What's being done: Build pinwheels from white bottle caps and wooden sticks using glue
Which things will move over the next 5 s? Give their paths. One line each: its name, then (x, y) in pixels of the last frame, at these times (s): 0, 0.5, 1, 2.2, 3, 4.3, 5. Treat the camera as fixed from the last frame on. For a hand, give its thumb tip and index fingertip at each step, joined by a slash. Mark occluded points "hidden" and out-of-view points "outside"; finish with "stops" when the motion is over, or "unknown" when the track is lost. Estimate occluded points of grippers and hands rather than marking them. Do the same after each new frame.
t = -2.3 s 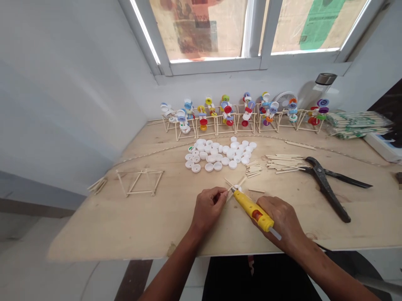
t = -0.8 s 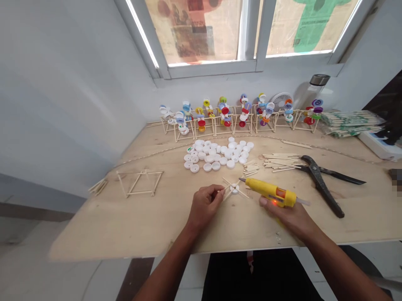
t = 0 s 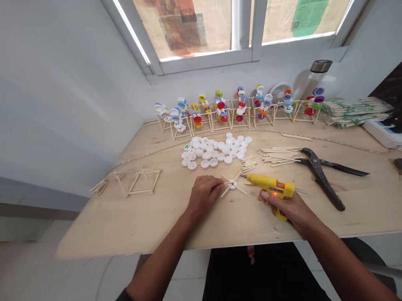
yellow hot glue gun: (271, 186) (272, 186) (271, 186) (271, 185) (270, 187) (297, 185) (303, 183)
short wooden stick: (251, 185) (251, 185) (251, 185) (251, 185) (251, 185) (251, 185) (245, 192)
left hand: (223, 186)/(226, 187) (223, 186)/(225, 187) (224, 186)/(225, 187) (224, 186)/(225, 188) (238, 201)/(234, 184) (244, 191)/(248, 191) (268, 191)/(263, 195)
right hand: (261, 194)/(260, 192) (260, 193)/(259, 193) (261, 194)/(260, 194) (260, 194)/(259, 193) (262, 195)/(258, 193) (286, 190)/(281, 195) (292, 189)/(287, 194)

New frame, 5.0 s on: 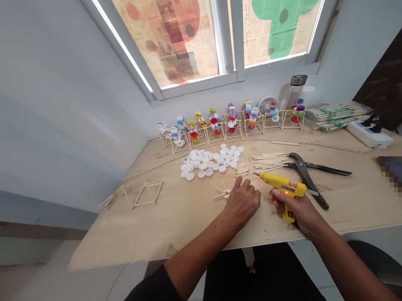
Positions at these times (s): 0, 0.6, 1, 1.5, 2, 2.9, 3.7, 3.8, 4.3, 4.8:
yellow hot glue gun: (283, 185) (279, 190) (256, 219) (248, 223) (247, 221) (248, 220) (248, 218) (248, 218) (248, 219) (252, 220)
short wooden stick: (234, 197) (224, 205) (213, 202) stops
left hand: (257, 195)/(253, 199) (220, 209)/(219, 207) (212, 210)/(208, 210) (214, 209)/(213, 204) stops
right hand: (273, 190)/(272, 196) (267, 196)/(267, 202) (242, 226)/(251, 231) (240, 227)/(248, 231) (240, 223)/(250, 229) (242, 223)/(252, 227) (242, 221)/(253, 227) stops

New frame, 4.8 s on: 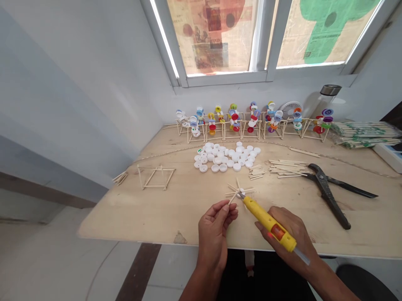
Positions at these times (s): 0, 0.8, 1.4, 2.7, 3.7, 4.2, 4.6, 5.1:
yellow hot glue gun: (271, 224) (277, 197) (278, 202) (282, 196) stops
short wooden stick: (232, 199) (251, 210) (251, 211) (232, 190) stops
left hand: (230, 206)/(228, 201) (245, 216)/(244, 211) (245, 217)/(244, 212) (228, 193)/(231, 193) (230, 194)/(232, 196) stops
right hand: (260, 224)/(273, 233) (260, 203)/(263, 207) (260, 204)/(260, 206) (267, 199)/(267, 202) (266, 200)/(266, 201) stops

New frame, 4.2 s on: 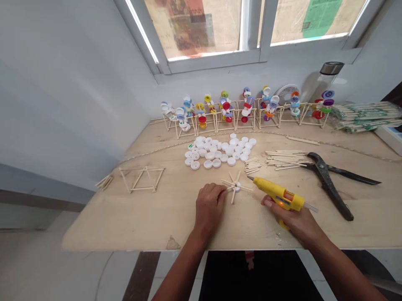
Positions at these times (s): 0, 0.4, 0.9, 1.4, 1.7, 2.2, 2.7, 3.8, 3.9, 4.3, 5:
yellow hot glue gun: (280, 194) (280, 194) (279, 194) (278, 193) (278, 192) (278, 194) (300, 189) (312, 190) (316, 191) (303, 201) (283, 210)
short wooden stick: hidden hidden hidden hidden hidden hidden hidden hidden (256, 179) (252, 198) (250, 222)
left hand: (224, 192)/(228, 193) (224, 192)/(228, 193) (224, 192)/(228, 193) (224, 192)/(229, 194) (223, 195)/(228, 189) (232, 201)/(230, 205) (218, 188)/(221, 188) (255, 176)/(257, 179) (259, 182)/(262, 186) (257, 208)/(253, 190) (256, 220)/(255, 221)
right hand: (264, 199)/(265, 199) (264, 200)/(265, 199) (264, 201)/(265, 199) (265, 201)/(264, 200) (265, 202)/(265, 200) (265, 202)/(265, 200) (285, 196)/(283, 199) (295, 196)/(292, 200) (297, 195)/(293, 199) (283, 204)/(279, 206) (263, 218)/(269, 224)

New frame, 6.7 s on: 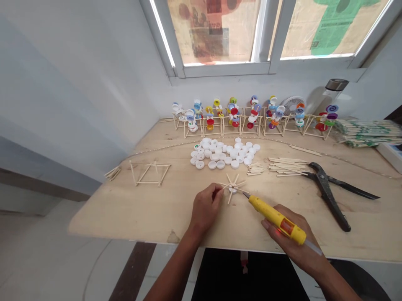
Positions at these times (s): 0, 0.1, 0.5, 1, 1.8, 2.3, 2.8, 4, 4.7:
yellow hot glue gun: (278, 220) (276, 218) (261, 220) (258, 220) (258, 221) (260, 223) (288, 203) stops
short wooden stick: (225, 188) (226, 190) (228, 197) (228, 197) (228, 197) (228, 198) (225, 192) (227, 191) (228, 190)
left hand: (225, 192)/(226, 193) (226, 194)/(228, 197) (229, 200)/(229, 203) (228, 202)/(229, 204) (228, 202)/(228, 204) (228, 203)/(228, 204) (223, 197)/(224, 197) (224, 196)/(226, 194) (223, 195)/(226, 197)
right hand: (264, 221)/(276, 231) (263, 220)/(274, 231) (253, 221)/(261, 227) (253, 221)/(261, 228) (253, 222)/(262, 228) (252, 227)/(263, 232) (270, 207)/(274, 206) (270, 208)/(272, 215) (270, 210)/(272, 212)

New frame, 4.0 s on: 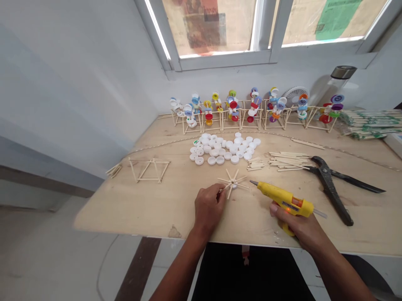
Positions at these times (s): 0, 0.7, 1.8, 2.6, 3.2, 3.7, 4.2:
left hand: (223, 192)/(226, 190) (223, 191)/(225, 193) (225, 193)/(228, 190) (226, 191)/(231, 186) stops

